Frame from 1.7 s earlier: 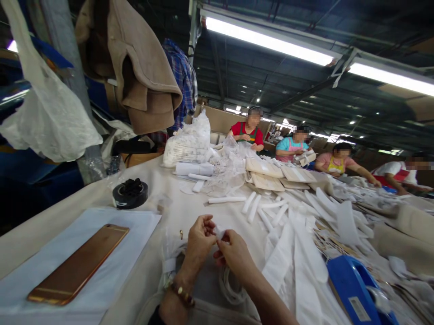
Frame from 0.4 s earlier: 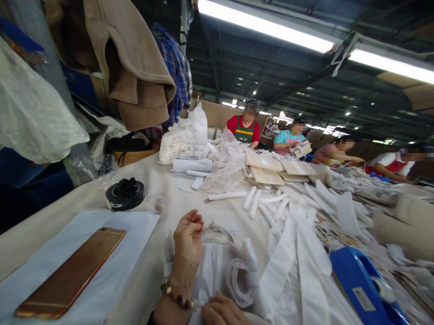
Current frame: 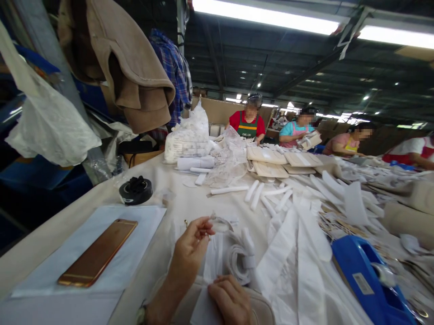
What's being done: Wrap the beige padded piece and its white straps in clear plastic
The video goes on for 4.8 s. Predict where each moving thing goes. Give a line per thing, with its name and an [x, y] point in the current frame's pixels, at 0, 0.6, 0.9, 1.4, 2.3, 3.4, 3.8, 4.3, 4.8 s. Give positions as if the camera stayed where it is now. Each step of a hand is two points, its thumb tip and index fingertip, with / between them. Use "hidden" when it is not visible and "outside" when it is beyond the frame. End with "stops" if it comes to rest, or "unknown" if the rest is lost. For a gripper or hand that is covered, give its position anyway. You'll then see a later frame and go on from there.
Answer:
beige padded piece with coiled white straps: [207, 311] [207, 311] [207, 311] outside outside stops
clear plastic wrapping strip: [209, 289] [207, 309] outside outside outside [208, 304] [208, 323] outside outside
left hand: [208, 239]/[209, 224] [194, 304]/[214, 286] [201, 314]/[217, 298] [201, 320]/[220, 307] [208, 310]/[218, 301] [188, 302]/[207, 277] [197, 297]/[213, 281] [210, 302]/[216, 294] [212, 320]/[214, 299]

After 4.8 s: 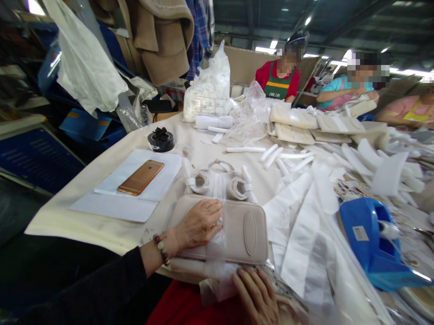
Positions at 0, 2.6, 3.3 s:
clear plastic wrapping strip: [219, 253] [213, 281] [219, 217]
left hand: [221, 226]/[224, 216] [216, 260]/[223, 224] [213, 250]/[221, 236]
right hand: [247, 302]/[234, 280] outside/[202, 324] [228, 201]/[218, 204]

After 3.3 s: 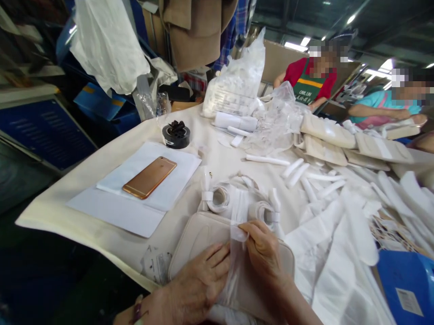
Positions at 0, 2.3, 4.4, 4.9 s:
clear plastic wrapping strip: [236, 248] [239, 231] hidden hidden
right hand: [249, 231]/[237, 232] [250, 229]/[239, 232] outside outside

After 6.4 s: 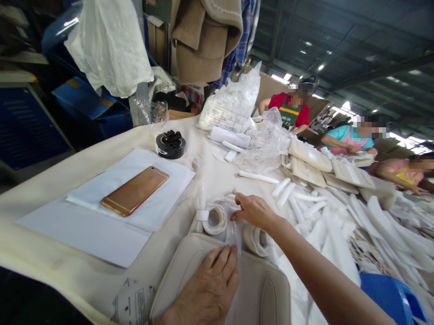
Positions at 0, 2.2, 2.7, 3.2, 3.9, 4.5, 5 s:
clear plastic wrapping strip: [233, 251] hidden [234, 287] [233, 282] [234, 256] [235, 251] [236, 274]

